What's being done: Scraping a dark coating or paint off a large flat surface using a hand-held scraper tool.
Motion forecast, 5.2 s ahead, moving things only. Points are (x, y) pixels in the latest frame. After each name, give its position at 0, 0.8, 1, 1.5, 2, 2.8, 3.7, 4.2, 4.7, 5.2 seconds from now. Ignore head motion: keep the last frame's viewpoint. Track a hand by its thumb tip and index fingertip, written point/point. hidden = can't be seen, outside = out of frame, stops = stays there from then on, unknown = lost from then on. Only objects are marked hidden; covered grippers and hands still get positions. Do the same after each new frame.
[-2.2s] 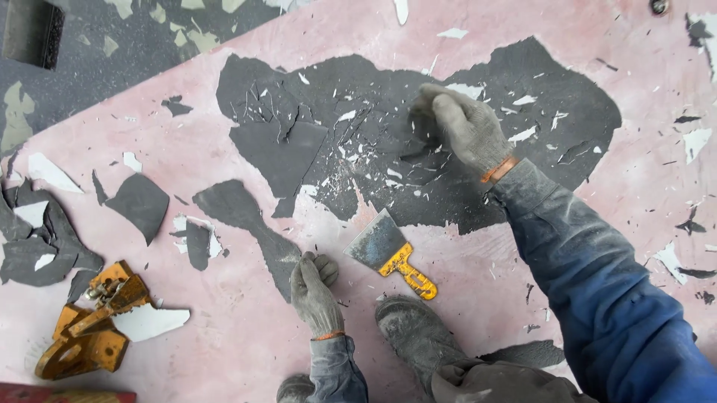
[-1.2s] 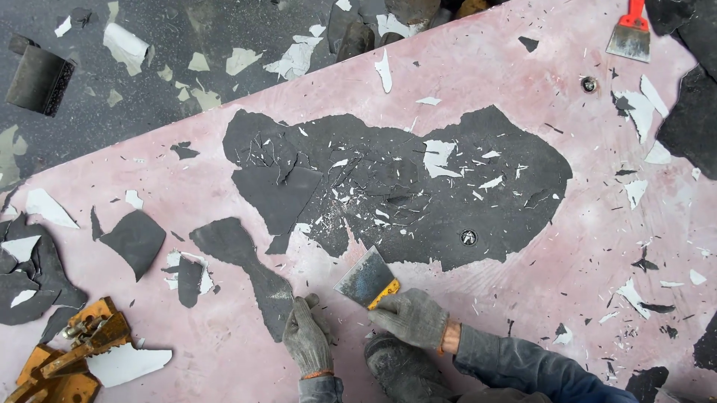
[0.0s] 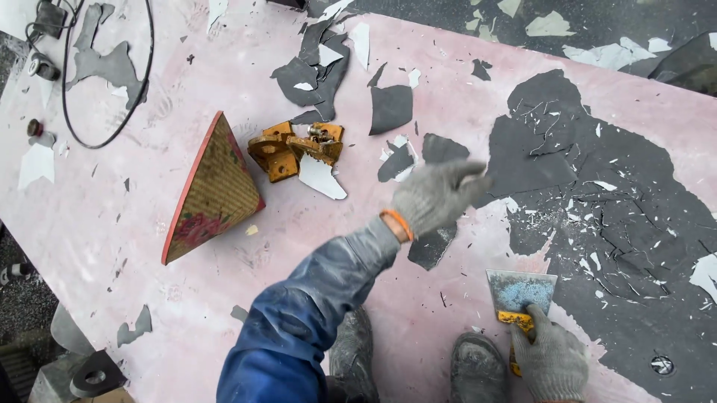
yellow-handled scraper: (520, 313) (524, 291) (524, 291) (524, 291) (507, 280) (508, 276) (519, 251) (521, 250) (515, 276) (510, 267)
left hand: (490, 181)/(476, 161) (442, 229)/(433, 207) (447, 230)/(443, 213) (459, 235)/(456, 237) (487, 262)/(484, 270) (502, 240)/(504, 238) (495, 228)/(500, 220) (486, 234)/(491, 229) (496, 239)/(498, 235) (492, 230)/(496, 228)
right hand: (509, 332)/(532, 310) outside/(714, 302) outside/(667, 328) (643, 291)/(649, 283) (523, 264)/(554, 256) (526, 257)/(520, 254) (533, 238)/(530, 232) (526, 266)/(523, 262) (530, 256)/(523, 253) (526, 250)/(525, 249)

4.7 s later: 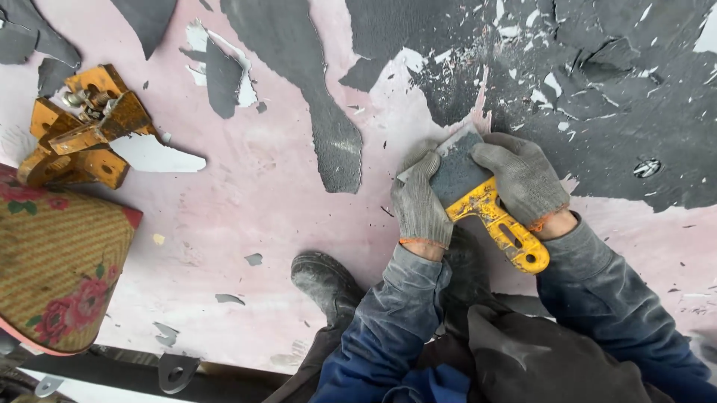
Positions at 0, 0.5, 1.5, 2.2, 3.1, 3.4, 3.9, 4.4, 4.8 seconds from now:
yellow-handled scraper: (474, 195) (465, 176) (484, 155) (482, 197) (475, 196) (473, 207) (470, 184) (464, 192) (460, 187)
left hand: (430, 161)/(431, 146) (420, 148)/(425, 136) (428, 142)/(428, 136) (429, 178)/(433, 160) (424, 170)/(422, 154) (425, 177)/(428, 158) (424, 159)/(418, 142) stops
right hand: (483, 158)/(473, 151) (476, 136)/(474, 129) (495, 138)/(483, 130) (494, 170)/(483, 163) (480, 156)/(476, 142) (487, 156)/(474, 154) (482, 146)/(473, 138) (473, 150)/(463, 144) (473, 139)/(462, 132)

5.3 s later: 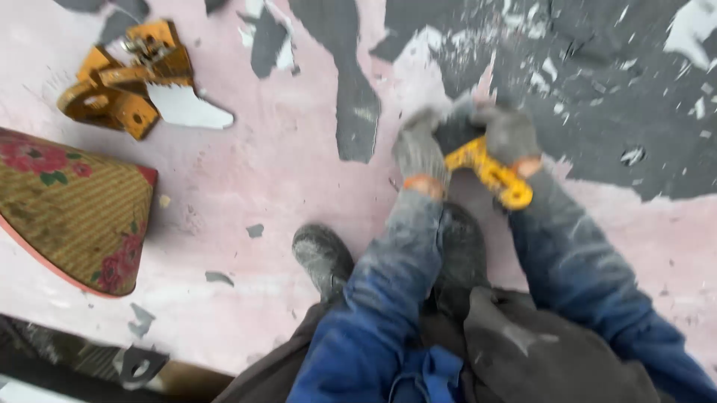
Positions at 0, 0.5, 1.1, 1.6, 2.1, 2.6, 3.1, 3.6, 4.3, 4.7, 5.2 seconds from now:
yellow-handled scraper: (470, 150) (478, 165) (492, 149) (495, 131) (497, 99) (486, 137) (489, 100) (494, 78) (503, 59) (504, 29) (498, 88)
left hand: (416, 114)/(419, 103) (446, 125)/(448, 114) (452, 104)/(451, 94) (448, 89)/(450, 78) (443, 86)/(443, 70) (445, 86)/(443, 78) (445, 80)/(442, 68) (442, 48)/(442, 39) (456, 26)/(450, 15) outside (458, 31)/(450, 18)
right hand: (475, 135)/(467, 125) (497, 128)/(490, 122) (512, 108)/(503, 101) (508, 96)/(502, 91) (513, 77)/(505, 69) (500, 94)/(493, 91) (507, 64)/(499, 58) (513, 49)/(502, 44) (526, 27)/(512, 25) (513, 43)/(499, 38) (518, 38)/(507, 30)

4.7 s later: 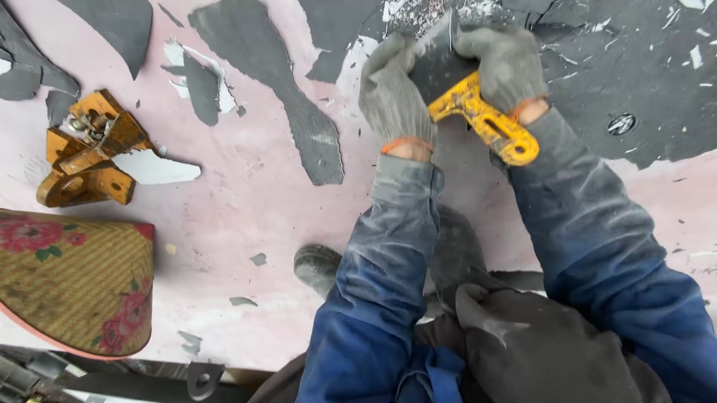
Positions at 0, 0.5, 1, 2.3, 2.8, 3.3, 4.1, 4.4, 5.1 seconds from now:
yellow-handled scraper: (460, 94) (464, 150) (465, 117) (486, 122) (484, 115) (484, 87) (483, 45) (476, 73) (480, 46)
left hand: (397, 75)/(394, 61) (414, 106)/(405, 93) (417, 115)/(408, 103) (426, 88)/(432, 77) (420, 90)/(426, 77) (414, 71)/(420, 59) (408, 33)/(409, 20) (403, 34)/(407, 23) (410, 30)/(409, 13)
right hand: (474, 102)/(460, 98) (478, 98)/(465, 92) (479, 102)/(470, 91) (495, 72)/(477, 67) (488, 76)/(474, 69) (490, 41)/(476, 38) (486, 22)/(471, 18) (485, 13)/(476, 8) (493, 26)/(473, 20)

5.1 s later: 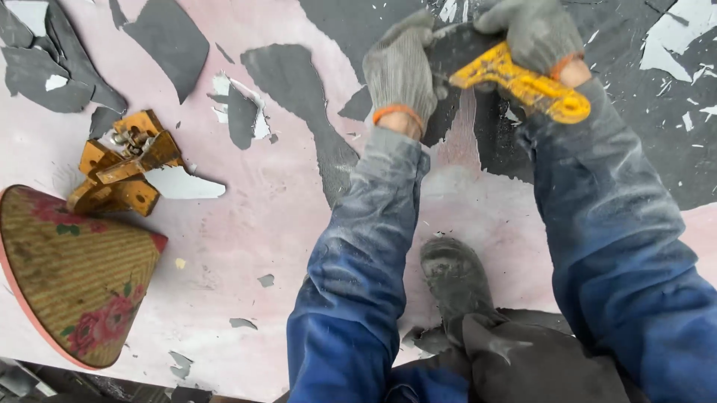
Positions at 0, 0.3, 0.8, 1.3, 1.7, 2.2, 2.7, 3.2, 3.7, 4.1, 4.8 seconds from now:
yellow-handled scraper: (485, 65) (497, 91) (498, 163) (499, 172) (496, 171) (484, 179) (447, 207) (428, 207) (446, 214) (449, 202) (454, 204)
left hand: (421, 46)/(421, 31) (427, 78)/(432, 66) (439, 149)/(457, 145) (449, 164)/(473, 167) (445, 160)/(462, 154) (433, 166)/(441, 162) (395, 193)/(409, 191) (405, 216)/(428, 218) (413, 206)/(430, 205) (414, 197)/(429, 197) (415, 200)/(437, 203)
right hand: (498, 49)/(480, 43) (502, 52)/(487, 52) (531, 172)/(522, 157) (505, 186)/(512, 172) (514, 181)/(515, 167) (516, 185)/(509, 176) (471, 218)/(467, 202) (450, 223)/(450, 204) (466, 231)/(469, 211) (465, 220)/(469, 201) (477, 225)/(479, 204)

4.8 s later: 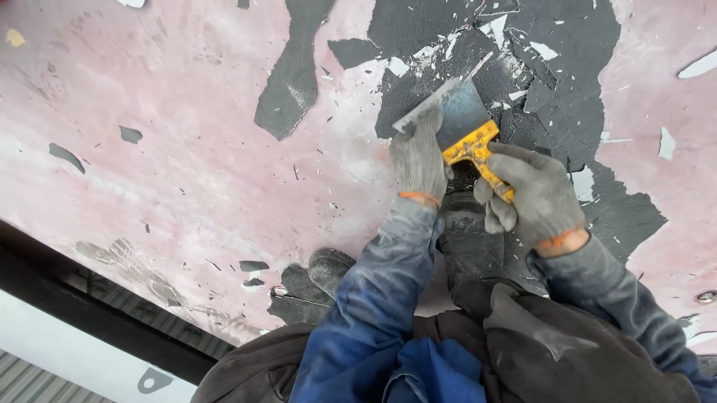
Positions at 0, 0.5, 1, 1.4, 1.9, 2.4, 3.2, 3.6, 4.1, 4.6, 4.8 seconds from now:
yellow-handled scraper: (469, 140) (472, 141) (475, 115) (480, 93) (497, 129) (493, 64) (514, 73) (538, 129) (524, 113) (490, 106) (561, 147)
left hand: (429, 117)/(441, 132) (443, 110)/(443, 101) (431, 117)/(439, 127) (443, 84)/(445, 98) (448, 102)/(457, 106) (449, 64)/(462, 66) (465, 76)/(473, 89) (483, 127)/(504, 113) (391, 138)/(402, 137) (343, 151)/(318, 135) (346, 151)/(321, 132)
right hand: (501, 163)/(489, 151) (508, 155)/(497, 144) (503, 161)/(487, 143) (508, 132)/(494, 122) (545, 145)/(525, 132) (545, 91)/(524, 84) (555, 108)/(546, 95) (546, 150)/(553, 101) (492, 118)/(483, 102) (495, 114)/(486, 105) (519, 145)/(512, 137)

